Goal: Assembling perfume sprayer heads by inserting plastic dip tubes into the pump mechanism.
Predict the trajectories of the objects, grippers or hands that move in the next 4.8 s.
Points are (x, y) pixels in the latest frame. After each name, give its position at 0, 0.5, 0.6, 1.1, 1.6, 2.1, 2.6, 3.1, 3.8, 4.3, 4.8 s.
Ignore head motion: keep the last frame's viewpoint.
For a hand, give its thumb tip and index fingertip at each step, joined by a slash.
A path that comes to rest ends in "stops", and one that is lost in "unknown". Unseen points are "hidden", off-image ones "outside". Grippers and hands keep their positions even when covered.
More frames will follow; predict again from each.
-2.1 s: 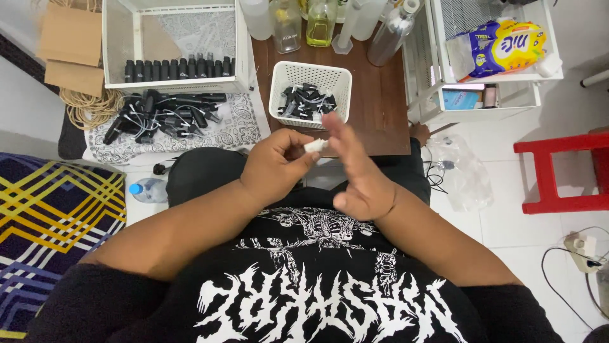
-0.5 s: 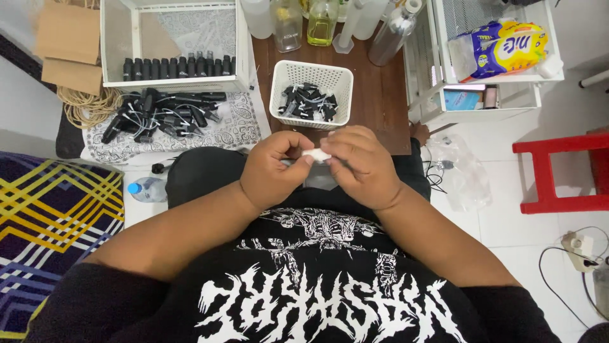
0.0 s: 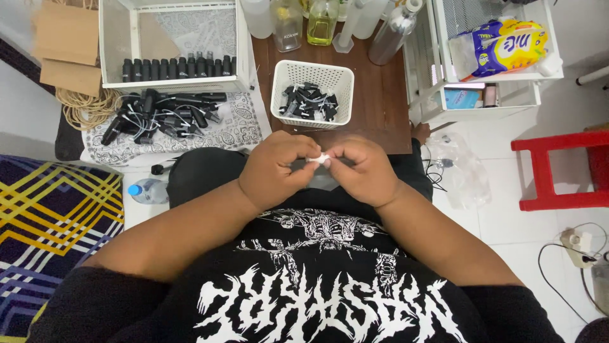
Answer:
white tissue wad: (321, 158) (340, 142) (351, 147) (354, 155) (365, 159) (369, 160) (366, 151) (362, 115) (336, 149) (419, 112) (346, 160)
small clear plastic cap: (310, 159) (306, 136) (300, 129) (264, 119) hidden hidden hidden hidden hidden hidden hidden
black sprayer head with dip tube: hidden hidden hidden hidden hidden (216, 108) (235, 109) (304, 158) (316, 162) (311, 172) (327, 156)
left hand: (319, 163)/(319, 154) (302, 141)/(300, 132) (299, 130)/(295, 124) (277, 116)/(271, 114) (215, 120)/(207, 107) (218, 113)/(214, 105) (230, 101)/(241, 95) (313, 130)/(321, 141) (333, 158)/(329, 166) (320, 156)/(329, 161) (323, 143)/(320, 137)
right hand: (325, 159)/(326, 161) (343, 142)/(349, 143) (355, 147)/(359, 145) (356, 153)/(351, 149) (361, 153)/(361, 159) (364, 146)/(365, 158) (365, 147)/(368, 148) (374, 112)/(369, 104) (336, 150)/(332, 147) (431, 98)/(417, 104) (319, 181)/(333, 157)

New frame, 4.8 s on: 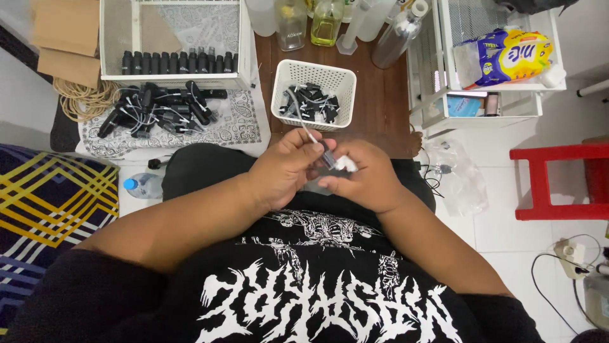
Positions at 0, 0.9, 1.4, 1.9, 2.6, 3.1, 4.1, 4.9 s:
white tissue wad: (345, 164) (344, 164) (343, 164) (337, 163) (332, 162) (328, 156) (322, 161) (319, 160)
black sprayer head with dip tube: (326, 158) (324, 172) (303, 163) (304, 173) (300, 157) stops
left hand: (323, 146)/(321, 139) (325, 153)/(320, 172) (305, 147)/(316, 155) (320, 147)/(323, 152) (327, 164)/(319, 154) (324, 163)/(320, 150) (326, 170)/(320, 153) (328, 166)/(324, 154)
right hand: (318, 183)/(332, 160) (318, 176)/(326, 176) (336, 171)/(330, 145) (326, 168)/(321, 137) (331, 164)/(331, 160) (330, 160)/(336, 152) (333, 163)/(327, 154) (329, 162)/(325, 155)

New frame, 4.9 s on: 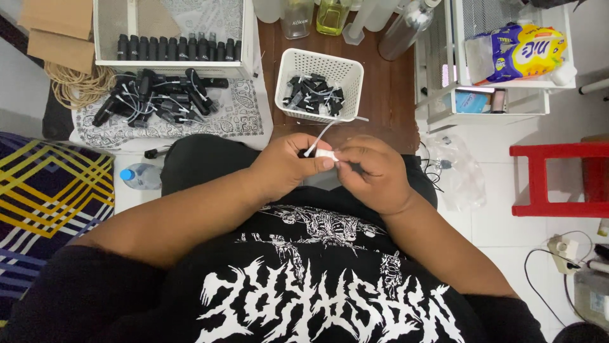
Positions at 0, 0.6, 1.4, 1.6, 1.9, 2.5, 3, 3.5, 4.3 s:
left hand: (335, 162)/(330, 149) (335, 170)/(331, 153) (332, 152)/(332, 149) (332, 162)/(334, 149) (334, 167)/(333, 152) (328, 151)/(330, 148) (334, 165)/(333, 148) (324, 147)/(323, 152) (331, 165)/(333, 155)
right hand: (336, 158)/(333, 150) (332, 165)/(335, 161) (335, 164)/(337, 168) (335, 162)/(337, 165) (335, 161)/(338, 164) (336, 154)/(335, 148) (335, 150)/(336, 155) (340, 153)/(340, 152) (336, 155)/(336, 158)

